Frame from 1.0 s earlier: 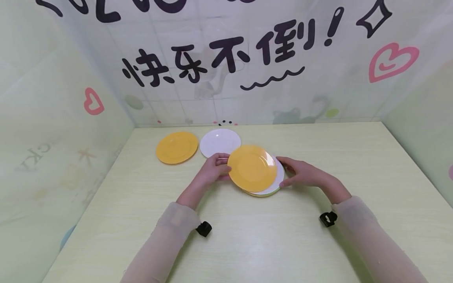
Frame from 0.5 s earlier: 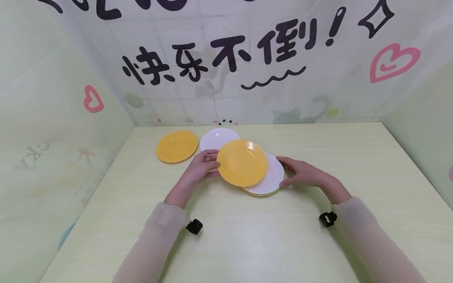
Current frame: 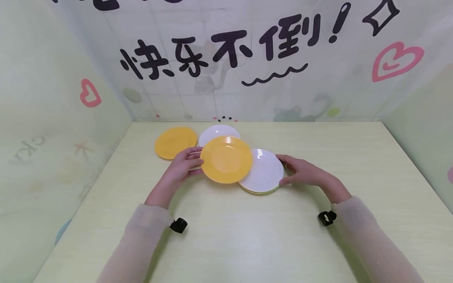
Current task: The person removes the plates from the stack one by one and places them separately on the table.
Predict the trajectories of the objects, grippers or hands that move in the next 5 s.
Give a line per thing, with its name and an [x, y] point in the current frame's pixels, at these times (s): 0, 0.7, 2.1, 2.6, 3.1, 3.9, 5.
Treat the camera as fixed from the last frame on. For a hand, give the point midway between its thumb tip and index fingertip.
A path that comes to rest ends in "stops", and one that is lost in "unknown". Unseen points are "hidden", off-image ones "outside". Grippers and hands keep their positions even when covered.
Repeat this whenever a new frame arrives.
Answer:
orange plate: [226, 160] [206, 167] [208, 177] stops
left hand: [197, 154] [179, 160] [182, 168] [180, 163] [186, 158] [201, 155] [226, 160]

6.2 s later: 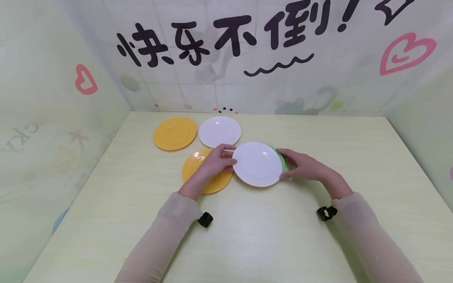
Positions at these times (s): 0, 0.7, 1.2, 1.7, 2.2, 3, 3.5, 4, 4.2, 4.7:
white plate: [257, 164] [241, 155] [217, 149] [194, 150] [173, 156] [157, 165] [154, 167] [154, 169] [156, 170] [158, 171]
left hand: [230, 154] [213, 147] [188, 144] [165, 147] [145, 154] [130, 163] [126, 165] [128, 168] stops

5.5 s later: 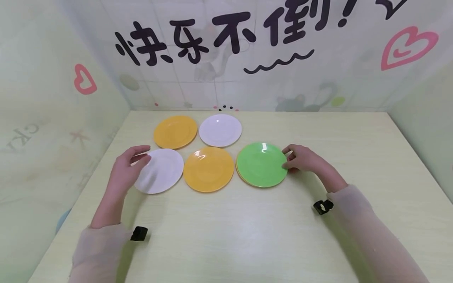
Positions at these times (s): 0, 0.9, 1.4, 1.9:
left hand: [144, 151] [204, 149] [223, 157] [229, 161]

